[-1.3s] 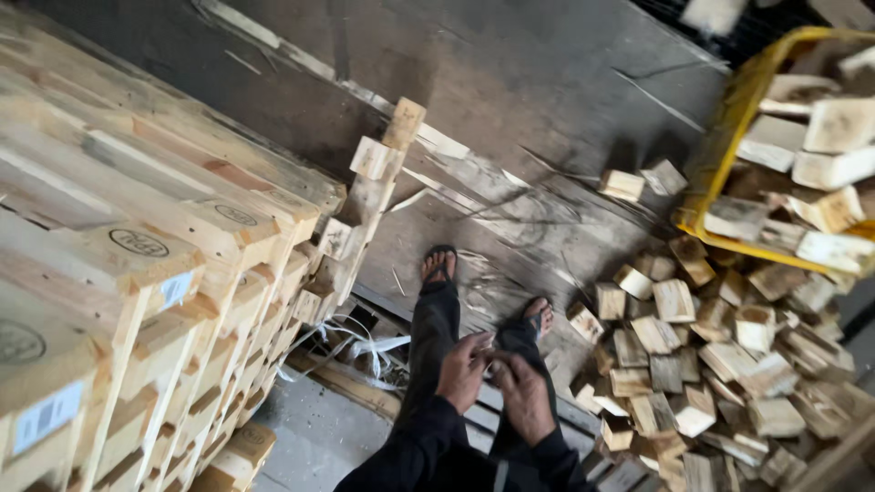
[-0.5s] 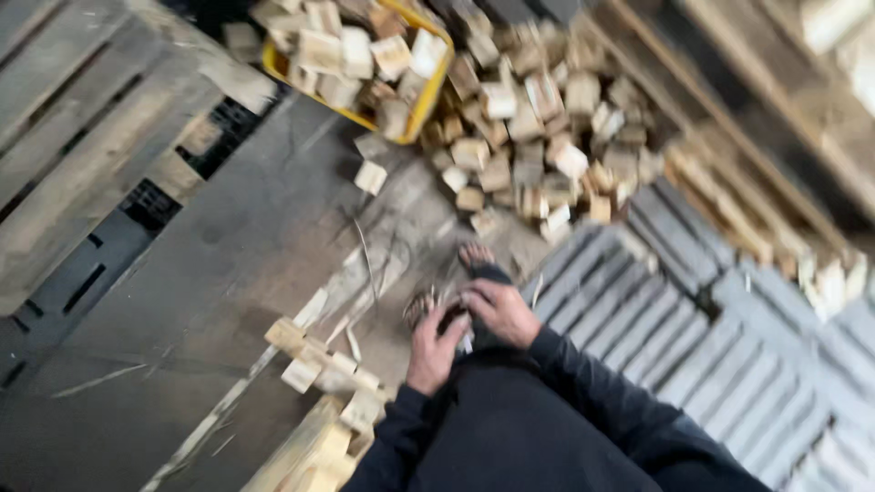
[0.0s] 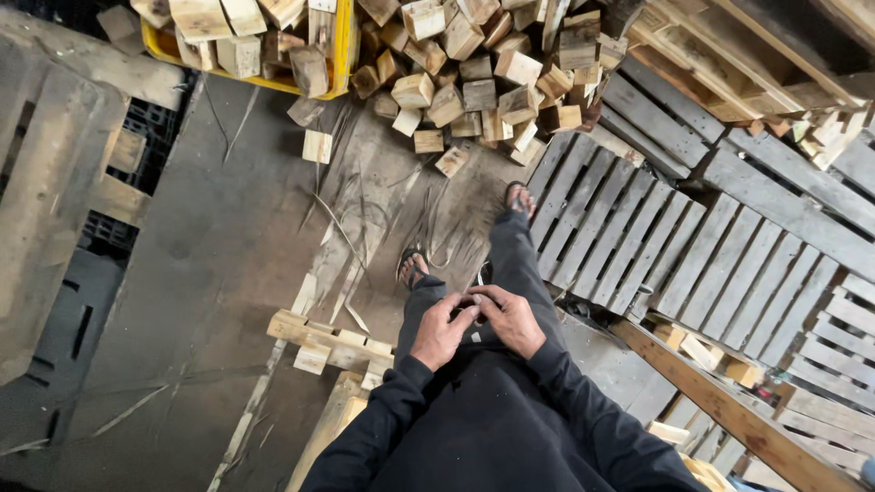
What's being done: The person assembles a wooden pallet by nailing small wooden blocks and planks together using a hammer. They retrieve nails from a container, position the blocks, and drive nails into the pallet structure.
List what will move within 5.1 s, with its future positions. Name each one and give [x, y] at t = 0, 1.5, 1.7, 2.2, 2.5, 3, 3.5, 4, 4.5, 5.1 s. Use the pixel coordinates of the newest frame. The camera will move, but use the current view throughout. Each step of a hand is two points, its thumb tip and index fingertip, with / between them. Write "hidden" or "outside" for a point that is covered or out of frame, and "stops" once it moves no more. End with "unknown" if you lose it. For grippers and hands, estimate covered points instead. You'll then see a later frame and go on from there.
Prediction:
pale wooden block with dark side: [424, 18] [424, 18] [424, 18] [424, 18] [424, 18] [424, 18] [446, 21] [469, 60] [503, 86] outside
tan wooden block: outside outside outside outside outside outside outside outside outside [700, 62]
left hand: [477, 307]/[477, 300] outside outside outside outside [558, 79]/[548, 76] [475, 4]/outside [500, 27]/[480, 25] [519, 59]/[507, 66] outside
right hand: [469, 290]/[459, 283] [631, 2]/[636, 6] outside outside [684, 24]/[679, 21] [576, 77]/[572, 75] [537, 74]/[532, 75] [526, 12]/[531, 7] outside [714, 58]/[718, 72]

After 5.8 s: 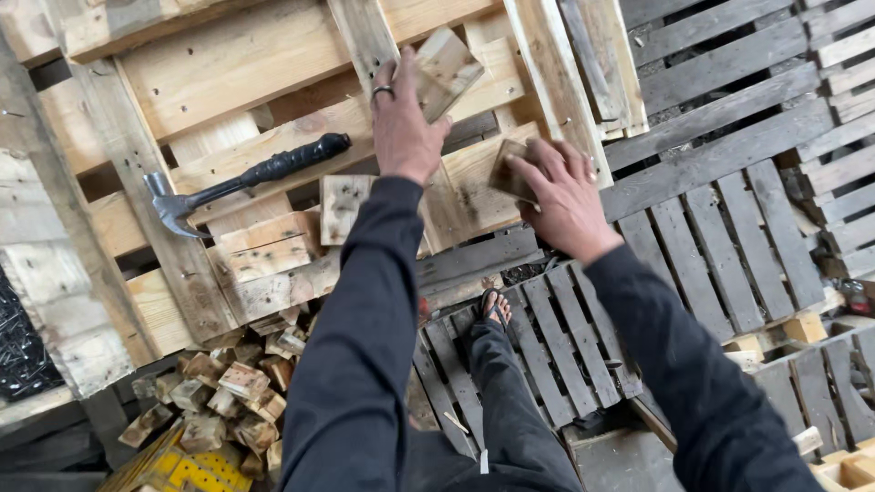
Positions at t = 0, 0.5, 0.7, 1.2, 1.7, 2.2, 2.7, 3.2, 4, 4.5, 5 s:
claw hammer with black grip: [239, 182] [239, 182] [239, 182] [242, 185] [431, 239] [590, 320] [607, 270] [577, 174] [558, 199] [536, 292] [548, 271]
weathered brown wooden block: [347, 209] [347, 209] [347, 209] [347, 209] [347, 209] [347, 209] [347, 209] [347, 209] [347, 209] [350, 197] [390, 211]
pale wooden block with dark side: [442, 72] [439, 47] stops
tan wooden block: [520, 169] [541, 153] [516, 157] [516, 157] [516, 157] [500, 161] [486, 163] [498, 168] [516, 137] stops
left hand: [450, 122]/[401, 44] [427, 202]/[406, 171] [330, 247]/[307, 232] [307, 239]/[284, 236] [306, 234]/[233, 219] [491, 161]/[476, 147] [500, 197]/[461, 146] [502, 202]/[464, 147] [461, 227]/[394, 198] [385, 209]/[331, 224] [358, 230]/[407, 216]
right hand: [525, 216]/[518, 159] [560, 175]/[517, 155] [517, 203]/[495, 172] [282, 185]/[271, 168] [452, 309]/[470, 289] [564, 371]/[571, 377] [584, 328]/[580, 327] [574, 228]/[569, 249] [563, 241]/[562, 261] [546, 323]/[555, 335] [558, 306]/[562, 319]

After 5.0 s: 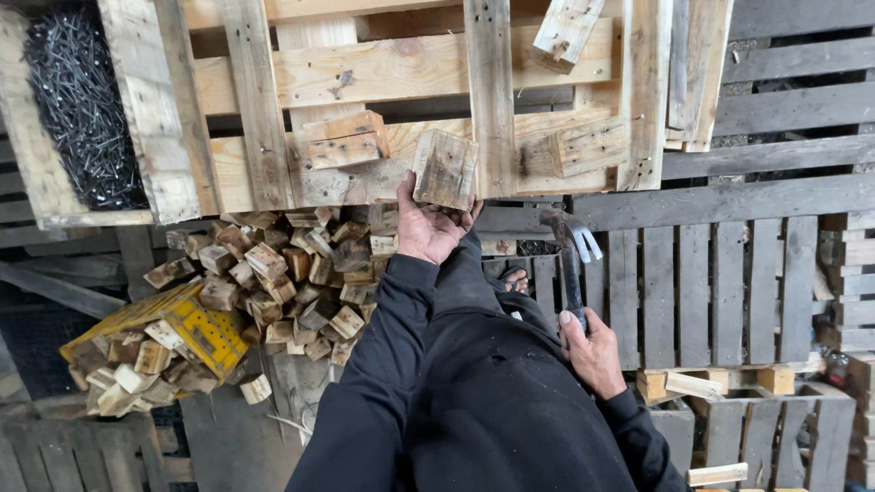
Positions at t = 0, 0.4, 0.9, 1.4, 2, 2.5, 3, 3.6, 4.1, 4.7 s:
claw hammer with black grip: [571, 280] [559, 268] [554, 256] [537, 212] [570, 245] [591, 276] [602, 411] [592, 290] [597, 267] [560, 228]
weathered brown wooden block: [446, 169] [441, 175] [443, 171] [442, 158] [442, 112] [522, 239] [810, 81] hidden hidden hidden
pale wooden block with dark side: [569, 27] [569, 27] [569, 27] [569, 27] [569, 27] [569, 27] [569, 27] [569, 27] [569, 27] [477, 57]
left hand: [405, 174]/[455, 177] [405, 179]/[461, 198] [406, 172]/[471, 191] [417, 181]/[448, 180] [460, 159]/[412, 117] [501, 240]/[495, 234] [770, 114]/[736, 82] [492, 242]/[477, 231] [603, 65]/[552, 8] [435, 70]/[479, 106]
right hand: [565, 314]/[564, 328] [556, 301]/[557, 316] [553, 289]/[556, 305] [533, 250]/[541, 261] [569, 275]/[577, 289] [589, 303]/[597, 318] [576, 396]/[584, 418] [596, 316]/[607, 328] [581, 295]/[582, 305] [547, 256]/[548, 267]

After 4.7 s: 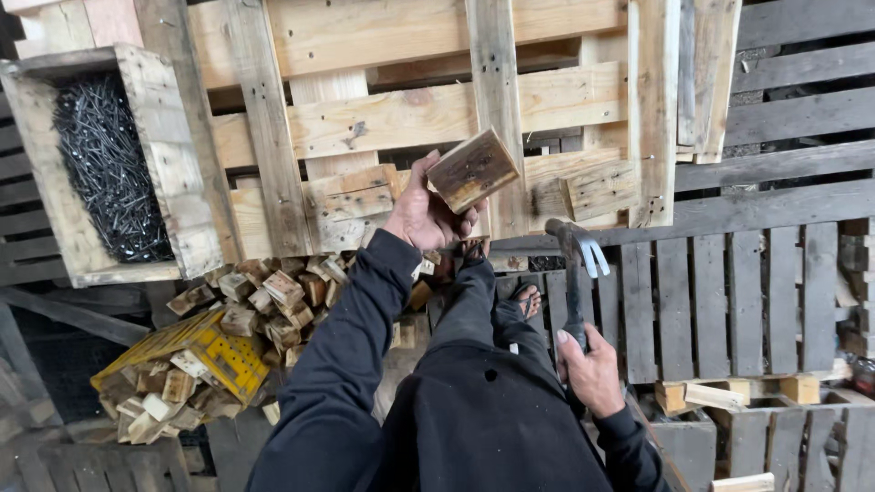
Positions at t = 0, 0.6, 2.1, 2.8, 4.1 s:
claw hammer with black grip: [574, 301] [555, 284] [546, 206] [573, 244] [551, 262]
pale wooden block with dark side: [472, 171] [449, 213] [455, 207] [455, 212] [433, 233]
left hand: [428, 149]/[478, 180] [467, 238]/[424, 208] [489, 229]/[430, 193] [522, 256]/[459, 225] [456, 251]/[435, 200]
right hand: [561, 333]/[563, 344] [542, 308]/[547, 320] [548, 253]/[557, 266] [573, 286]/[580, 301] [554, 303]/[561, 310]

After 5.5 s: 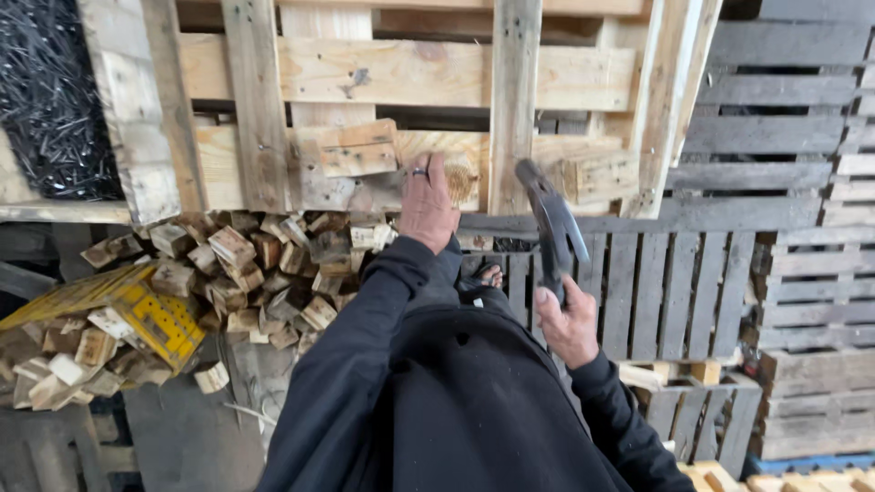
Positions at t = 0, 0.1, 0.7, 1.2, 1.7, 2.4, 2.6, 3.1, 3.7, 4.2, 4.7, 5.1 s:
claw hammer with black grip: [550, 246] [557, 246] [516, 232] [532, 228] [536, 218] [583, 241] [530, 220] [524, 221] [574, 234] [561, 227] [517, 241] [573, 234]
pale wooden block with dark side: [451, 183] [451, 184] [456, 182] [462, 184] [463, 181] [462, 180] [463, 182] [463, 181] [464, 184] [459, 187] [460, 188] [467, 191]
left hand: [453, 204]/[440, 146] [458, 213]/[436, 156] [458, 206]/[443, 157] [464, 207]/[450, 155] [469, 212]/[449, 157] [462, 215]/[452, 157] [460, 207]/[451, 155] [460, 206]/[447, 156] [465, 207]/[448, 156] [464, 210]/[445, 162] [459, 209]/[444, 161] [483, 211]/[424, 174]
right hand: [541, 293]/[543, 299] [541, 292]/[543, 294] [525, 278]/[534, 271] [537, 269]/[539, 268] [532, 262]/[536, 277] [532, 284]/[539, 273] [532, 257]/[546, 268] [529, 273]/[541, 266] [555, 285]/[554, 290] [542, 271]/[538, 279] [521, 275]/[529, 290] [568, 271]/[567, 278]

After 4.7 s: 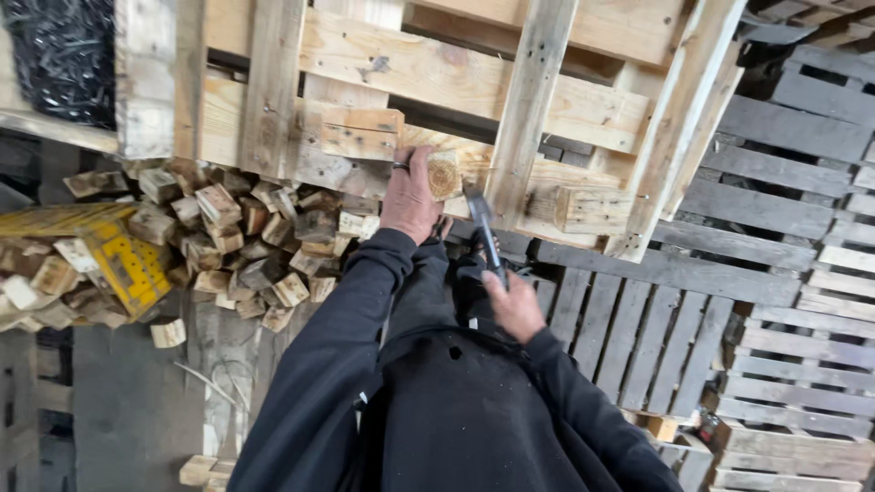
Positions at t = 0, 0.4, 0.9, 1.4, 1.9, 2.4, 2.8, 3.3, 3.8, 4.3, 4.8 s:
claw hammer with black grip: [488, 243] [542, 247] [542, 277] [503, 238] [504, 228] [515, 234] [516, 227] [459, 210] [441, 220] [488, 190] [459, 171]
orange-toned cracked wooden block: [362, 134] [362, 134] [362, 134] [362, 134] [362, 134] [362, 134] [362, 134] [377, 166] [369, 171] [375, 167] [371, 163]
pale wooden block with dark side: [440, 176] [444, 178] [455, 185] [464, 181] [466, 179] [467, 152] stops
left hand: [438, 200]/[430, 148] [457, 203]/[407, 155] [457, 216]/[423, 171] [470, 209]/[431, 165] [471, 208]/[434, 168] [483, 188]/[434, 178] [381, 170]/[312, 113] [403, 209]/[354, 175] stops
right hand: [484, 276]/[490, 293] [530, 280]/[529, 289] [507, 299]/[508, 283] [515, 270]/[528, 275] [509, 264]/[517, 261] [514, 268]/[521, 280] [515, 257]/[523, 275] [460, 244]/[469, 257] [444, 253]/[456, 271] [490, 239]/[483, 250] [466, 216]/[475, 213]

